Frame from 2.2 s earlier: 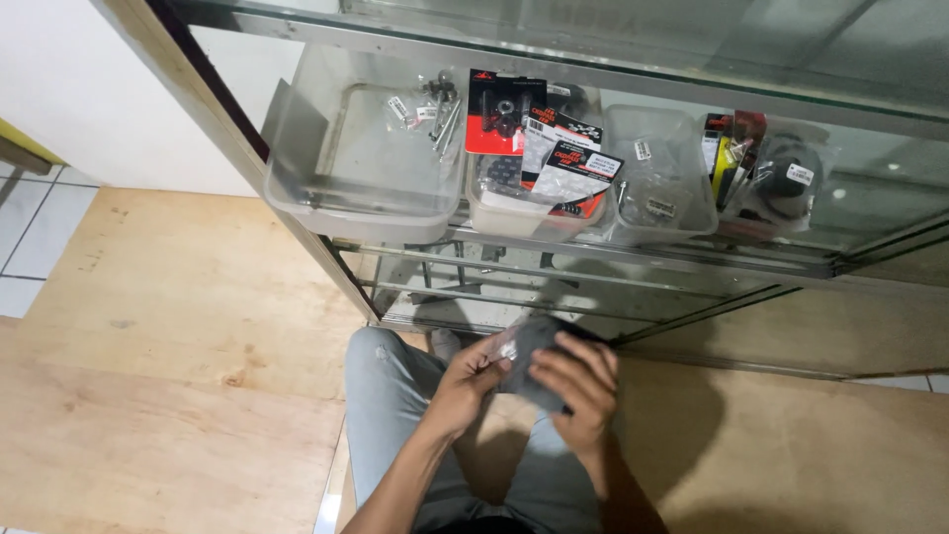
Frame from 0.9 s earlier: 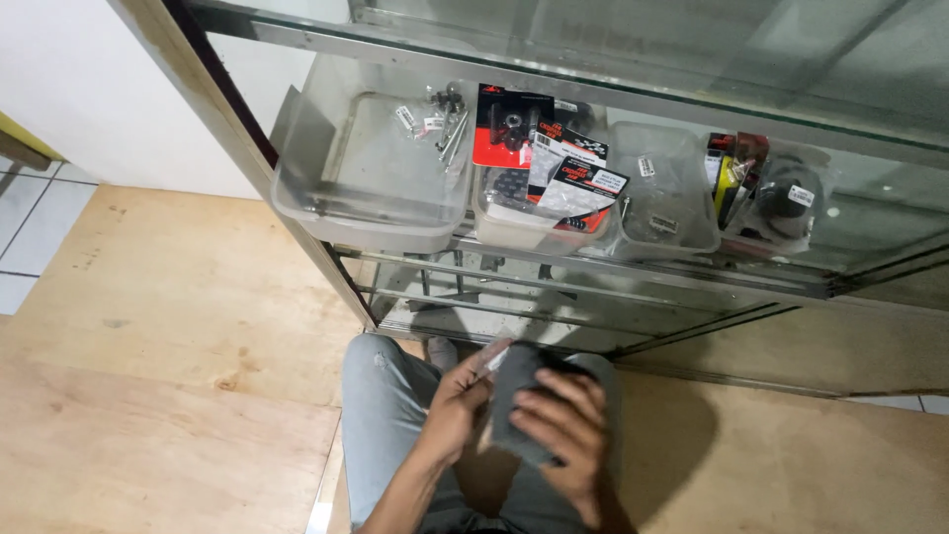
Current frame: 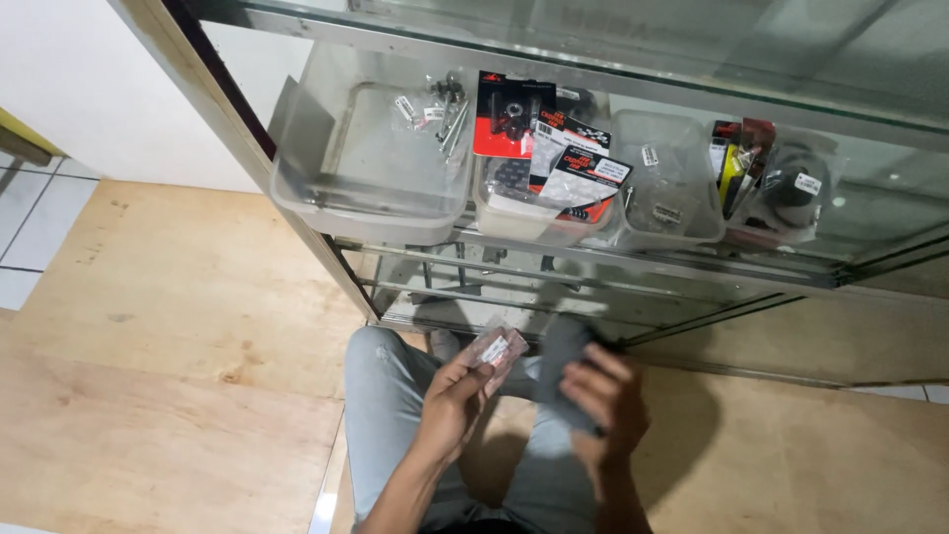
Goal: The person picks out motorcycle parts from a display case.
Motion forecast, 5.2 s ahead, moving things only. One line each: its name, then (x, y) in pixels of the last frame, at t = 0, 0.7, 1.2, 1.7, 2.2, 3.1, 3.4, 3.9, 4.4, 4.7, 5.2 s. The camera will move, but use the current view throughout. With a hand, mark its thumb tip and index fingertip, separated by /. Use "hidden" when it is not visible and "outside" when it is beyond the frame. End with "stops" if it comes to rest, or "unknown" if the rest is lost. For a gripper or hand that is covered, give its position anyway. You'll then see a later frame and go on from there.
dark gray cloth: (566, 371) (552, 362) (567, 354) (569, 337) (573, 340) (555, 347) (517, 391) (547, 375) (576, 351) (535, 380) (548, 363)
small clear parts packet with white label: (494, 352) (507, 369) (515, 378) (513, 375) (506, 368) (503, 356) (495, 351) (503, 387) (512, 395) (501, 358) (505, 361)
left hand: (489, 368)/(501, 332) (505, 391)/(519, 353) (504, 403)/(521, 368) (500, 398)/(521, 363) (496, 390)/(514, 362) (500, 375)/(512, 341) (497, 383)/(509, 343) (489, 399)/(515, 371) (499, 415)/(528, 384) (499, 375)/(516, 354) (488, 361)/(512, 343)
right hand: (562, 395)/(570, 382) (542, 390)/(544, 373) (548, 381)/(559, 361) (575, 356)/(568, 342) (571, 355)/(573, 341) (561, 360)/(559, 345) (513, 411)/(513, 398) (537, 399)/(545, 381) (579, 366)/(577, 357) (521, 410)/(529, 387) (550, 378)/(547, 369)

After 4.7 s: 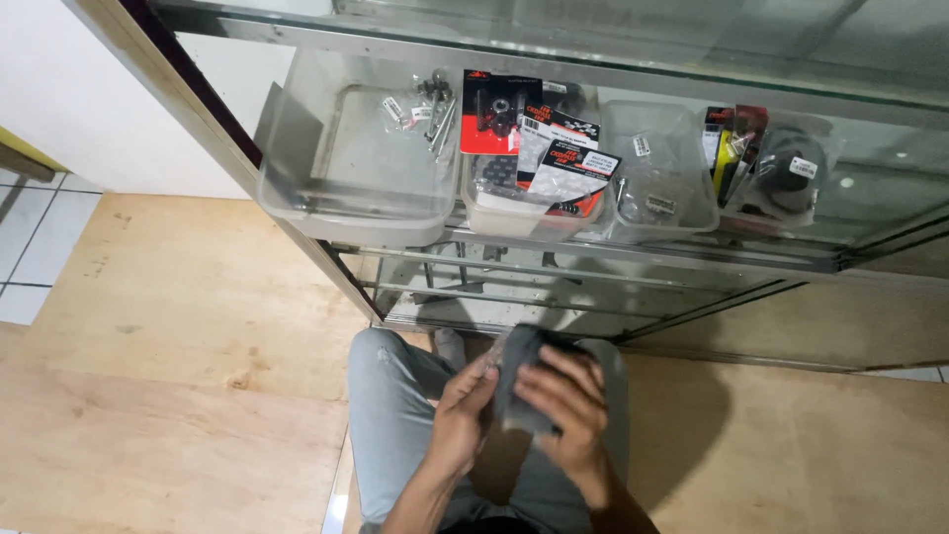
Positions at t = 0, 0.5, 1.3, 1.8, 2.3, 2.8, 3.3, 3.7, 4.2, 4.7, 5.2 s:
dark gray cloth: (528, 377) (541, 359) (512, 396) (511, 392) (534, 372) (544, 366) (570, 344) (542, 361) (544, 354) (555, 330) (556, 349)
small clear parts packet with white label: (494, 356) (498, 359) (497, 346) (498, 359) (499, 371) (498, 367) (496, 367) (499, 366) (501, 367) (494, 333) (499, 346)
left hand: (492, 373)/(509, 351) (481, 360)/(505, 341) (477, 368)/(500, 350) (474, 377)/(496, 363) (475, 376)/(498, 381) (472, 363)/(502, 355) (467, 360)/(499, 354) (471, 369)/(500, 361) (479, 361)/(508, 353) (470, 334)/(495, 317) (472, 343)/(497, 330)
right hand: (515, 407)/(521, 385) (544, 374)/(540, 366) (506, 420)/(502, 408) (493, 423)/(495, 409) (522, 397)/(524, 389) (533, 390)/(541, 381) (555, 364)/(570, 356) (526, 389)/(538, 374) (536, 370)/(544, 360) (550, 346)/(551, 334) (559, 355)/(566, 345)

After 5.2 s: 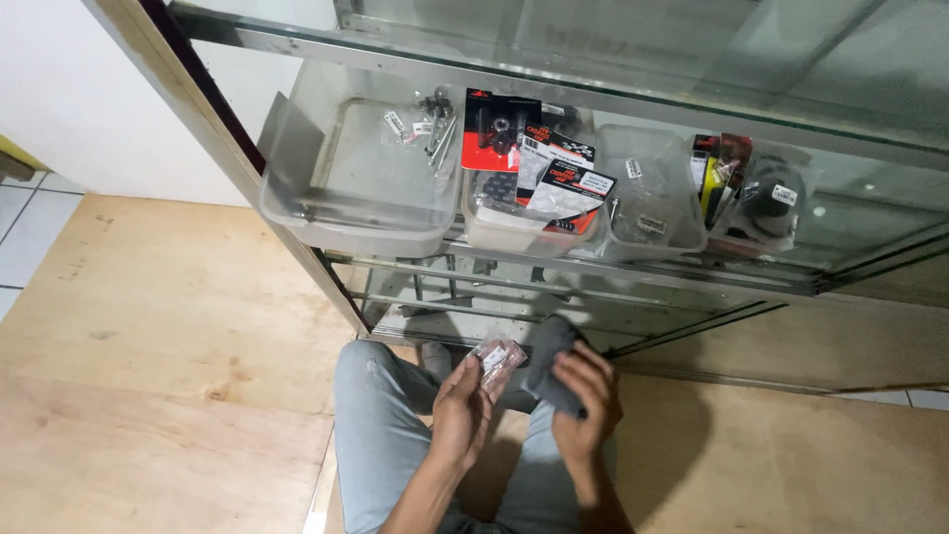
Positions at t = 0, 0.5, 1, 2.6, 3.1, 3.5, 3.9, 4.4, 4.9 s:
dark gray cloth: (553, 365) (538, 367) (508, 385) hidden (509, 405) (540, 375) (551, 368) (519, 392) (512, 391)
small clear parts packet with white label: (497, 360) (488, 362) (475, 358) (480, 363) (486, 370) (491, 377) (490, 378) (483, 377) (482, 376)
left hand: (470, 357)/(495, 344) (463, 362)/(489, 350) (456, 360)/(480, 340) (457, 366)/(480, 352) (468, 385)/(489, 378) (468, 377)/(495, 366) (464, 376)/(491, 365) (468, 379)/(494, 364) (471, 382)/(492, 374)
right hand: (556, 371)/(563, 361) (536, 374)/(556, 363) (524, 402)/(523, 383) unknown

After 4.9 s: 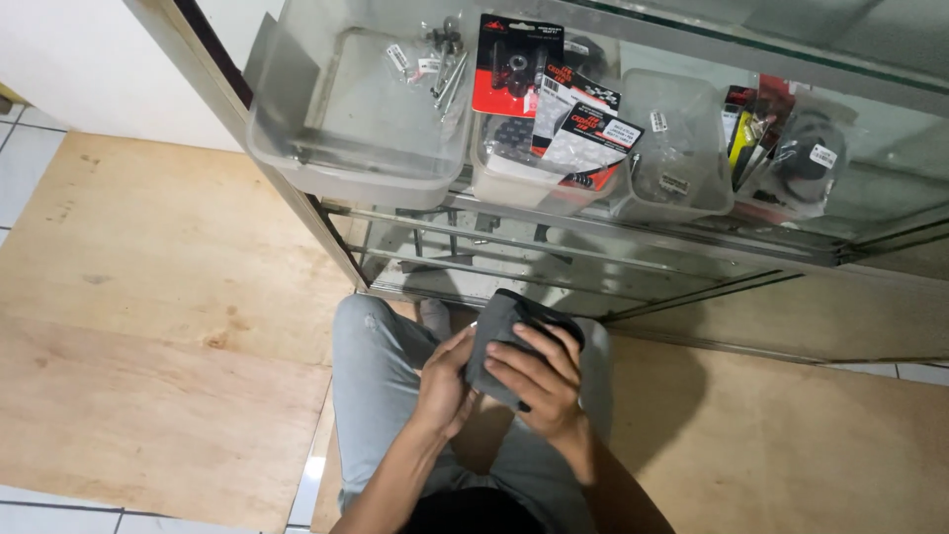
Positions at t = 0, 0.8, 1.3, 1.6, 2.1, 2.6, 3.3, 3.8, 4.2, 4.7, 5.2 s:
dark gray cloth: (509, 344) (515, 331) (513, 348) (531, 348) (507, 352) (490, 376) (503, 353) (490, 381) (487, 371) (551, 313) (557, 325)
left hand: (467, 335)/(489, 327) (466, 327)/(490, 315) (460, 323)/(484, 301) (455, 323)/(480, 302) (461, 328)/(486, 308) (457, 329)/(484, 310) (462, 336)/(483, 321) (459, 335)/(481, 317) (456, 321)/(483, 308) (463, 338)/(489, 333) (475, 352)/(489, 321)
right hand: (495, 368)/(501, 353) (515, 359)/(519, 338) (518, 366)/(525, 352) (523, 387)/(526, 369) (521, 373)/(523, 357) (497, 394)/(489, 376) (514, 369)/(504, 355) (502, 385)/(493, 368) (502, 386)/(490, 369) (547, 355)/(537, 343) (556, 353)/(553, 335)

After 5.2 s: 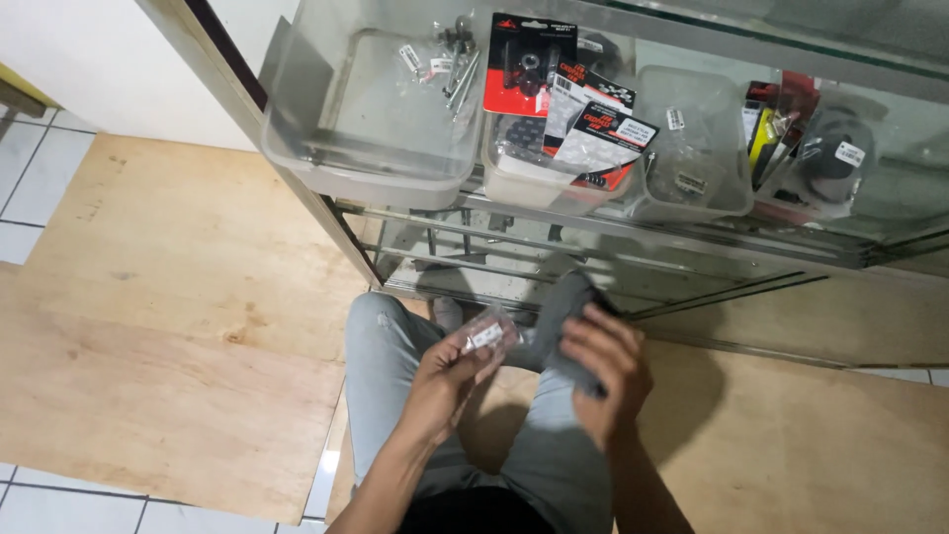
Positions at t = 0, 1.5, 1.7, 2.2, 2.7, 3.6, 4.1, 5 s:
dark gray cloth: (566, 328) (529, 330) (567, 362) (537, 400) (552, 414) (550, 354) (523, 414) (545, 342)
small clear parts packet with white label: (486, 337) (491, 358) (496, 359) (508, 373) (516, 397) (474, 337) (482, 341) (493, 347)
left hand: (484, 354)/(498, 323) (483, 376)/(502, 350) (481, 363)/(502, 354) (479, 391)/(493, 321) (509, 398)/(519, 371) (455, 331)/(470, 320) (463, 336)/(474, 330) (474, 352)/(496, 341)
right hand: (566, 356)/(563, 338) (533, 371)/(518, 354) (577, 349)/(571, 310) (551, 412)/(522, 384) (562, 420)/(537, 399) (545, 379)/(533, 362) (539, 407)/(521, 371) (523, 378)/(523, 368)

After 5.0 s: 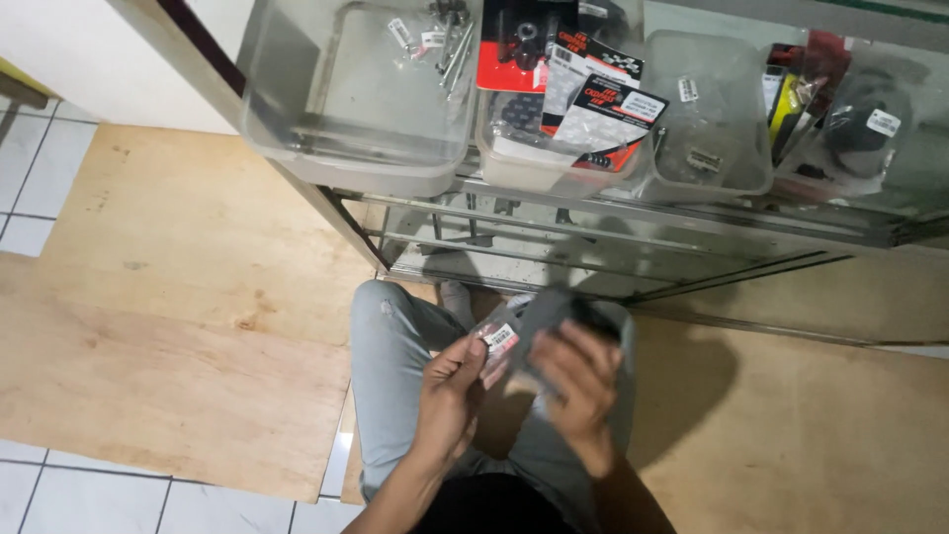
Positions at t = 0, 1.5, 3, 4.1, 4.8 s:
dark gray cloth: (552, 334) (568, 304) (560, 322) (501, 378) (533, 342)
small clear parts packet with white label: (498, 340) (495, 348) (482, 334) hidden (477, 349)
right hand: (529, 371)/(529, 360) (554, 324)/(553, 307) (548, 347)/(556, 328) (503, 387)/(505, 363) (514, 372)/(523, 348)

